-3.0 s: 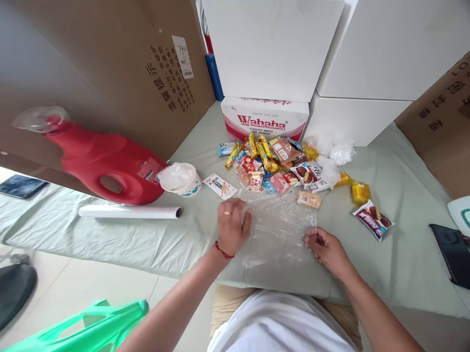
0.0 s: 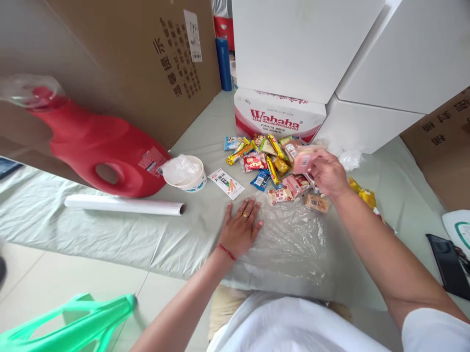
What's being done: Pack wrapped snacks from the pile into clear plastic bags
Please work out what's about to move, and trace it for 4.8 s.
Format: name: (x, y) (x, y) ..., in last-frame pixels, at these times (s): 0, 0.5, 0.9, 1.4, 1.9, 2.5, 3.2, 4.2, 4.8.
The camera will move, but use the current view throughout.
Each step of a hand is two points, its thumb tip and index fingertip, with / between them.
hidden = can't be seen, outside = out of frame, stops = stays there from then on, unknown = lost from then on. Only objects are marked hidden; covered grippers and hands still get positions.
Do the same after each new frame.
pink snack packet: (305, 159) (279, 242) (279, 242) (279, 242) (279, 242) (279, 242) (279, 242) hidden hidden
pink snack packet with barcode: hidden hidden hidden hidden (261, 153) (286, 238) (280, 239) (283, 237) (284, 239)
right hand: (304, 159)/(293, 162) (284, 230)/(283, 221) (280, 256)/(269, 238) (256, 158)/(251, 157) (263, 160)/(264, 156) (283, 252)/(286, 248) (284, 248)/(271, 232) (287, 246)/(278, 227) (322, 315)/(311, 294)

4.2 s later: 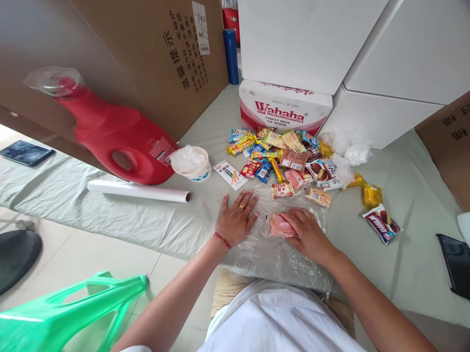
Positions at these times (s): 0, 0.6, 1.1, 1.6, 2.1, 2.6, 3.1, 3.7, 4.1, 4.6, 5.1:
clear plastic wrap sheet: (283, 249) (283, 249) (283, 243) (285, 228) (282, 235) (282, 235) (284, 231) (283, 234) (288, 232) (287, 229) (293, 232)
left hand: (256, 213)/(259, 197) (236, 249)/(256, 240) (244, 267)/(253, 245) (256, 217)/(257, 203) (251, 206)/(248, 212) (239, 233)/(257, 231) (250, 241)/(251, 225) (248, 251)/(260, 222) (249, 223)/(250, 228) (247, 229)/(247, 207) (267, 248)/(275, 231)
right hand: (286, 235)/(277, 216) (317, 301)/(307, 280) (322, 272)/(314, 272) (325, 238)/(319, 243) (326, 231)/(320, 234) (319, 214)/(317, 225) (321, 214)/(320, 225) (322, 215)/(322, 225) (325, 217)/(324, 228) (323, 220)/(322, 231) (326, 221)/(322, 233)

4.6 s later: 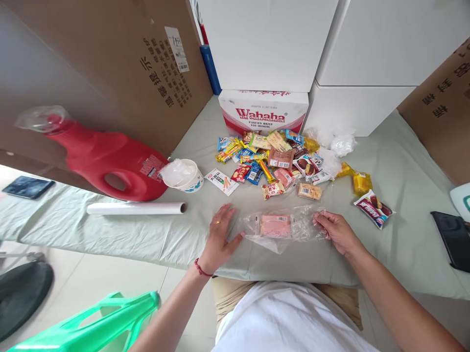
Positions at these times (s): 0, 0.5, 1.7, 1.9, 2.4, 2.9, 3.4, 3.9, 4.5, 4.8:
left hand: (241, 232)/(240, 211) (261, 248)/(267, 230) (244, 242)/(250, 241) (243, 233)/(246, 237) (239, 218)/(240, 222) (241, 219)/(238, 205) (258, 214)/(234, 192) (252, 209)/(248, 203) (244, 208)/(240, 210) (250, 213)/(244, 213)
right hand: (313, 214)/(315, 224) (315, 214)/(316, 226) (315, 215)/(314, 225) (317, 215)/(316, 226) (315, 219)/(325, 230) (275, 201)/(256, 191) (248, 192)/(250, 193) (258, 202)/(255, 195) (260, 234)/(249, 225) (259, 237)/(250, 227)

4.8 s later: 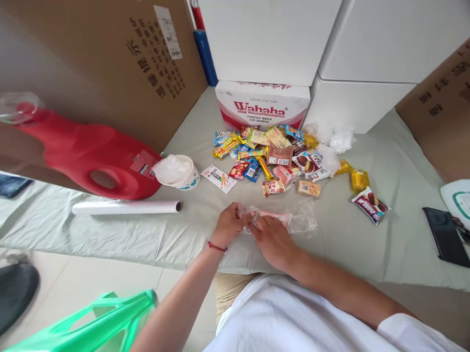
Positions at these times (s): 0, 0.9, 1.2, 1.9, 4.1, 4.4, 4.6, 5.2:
clear plastic wrap sheet: (281, 218) (284, 223) (286, 225) (283, 225) (382, 122) stops
pink snack packet with barcode: (273, 217) (281, 222) (279, 222) (283, 225) hidden hidden hidden hidden
crumpled clear plastic sheet: (328, 159) (328, 159) (328, 159) (328, 159) (328, 159) (328, 159) (343, 144) (301, 202)
left hand: (250, 211)/(243, 210) (269, 216)/(270, 210) (269, 215)/(258, 204) (279, 224)/(269, 222) unknown
right hand: (259, 235)/(249, 225) (298, 218)/(289, 206) (311, 257)/(307, 262) (298, 233)/(298, 233) (361, 144)/(359, 146) (336, 154)/(338, 155) (354, 140)/(356, 144) (315, 197)/(316, 200)

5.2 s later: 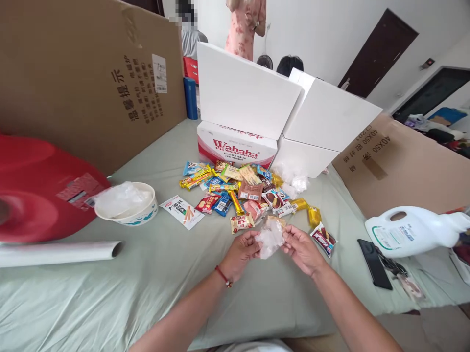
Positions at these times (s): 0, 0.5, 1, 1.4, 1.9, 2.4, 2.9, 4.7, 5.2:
crumpled clear plastic sheet: (269, 239) (261, 238) (258, 238) (265, 233) (254, 240) (266, 244) (267, 238) (270, 238) (269, 250)
small wad of clear plastic: (278, 231) (321, 177) hidden hidden hidden hidden hidden hidden hidden
left hand: (266, 244)/(262, 236) (255, 235)/(251, 232) (253, 236)/(253, 229) (251, 235)/(250, 232) (258, 240)/(252, 242) (246, 240)/(243, 233) (261, 255)/(264, 254) (270, 246)/(266, 250) (269, 243)/(265, 250)
right hand: (282, 233)/(282, 237) (315, 178)/(316, 181) (267, 234)/(266, 233) (272, 231)/(272, 231) (263, 240)/(263, 236) (285, 237)/(287, 240) (282, 228)/(276, 232) (279, 243)/(275, 242) (281, 252)/(276, 252)

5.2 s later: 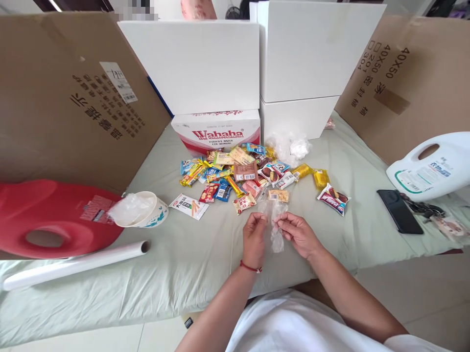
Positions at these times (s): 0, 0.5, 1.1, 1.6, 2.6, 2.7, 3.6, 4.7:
crumpled clear plastic sheet: (273, 221) (262, 229) (256, 233) (254, 241) (259, 257) (261, 266) (249, 246) (252, 241)
left hand: (267, 216)/(266, 222) (226, 217)/(222, 222) (215, 231)/(212, 232) (242, 224)/(242, 215) (222, 256)/(225, 257) (230, 269)/(231, 268) (227, 241)/(227, 248) (217, 247)/(217, 250)
right hand: (278, 222)/(275, 222) (291, 223)/(289, 224) (288, 212)/(282, 207) (260, 223)/(257, 226) (266, 238)/(267, 231) (257, 232)/(258, 236) (251, 234)/(252, 239) (273, 215)/(275, 227)

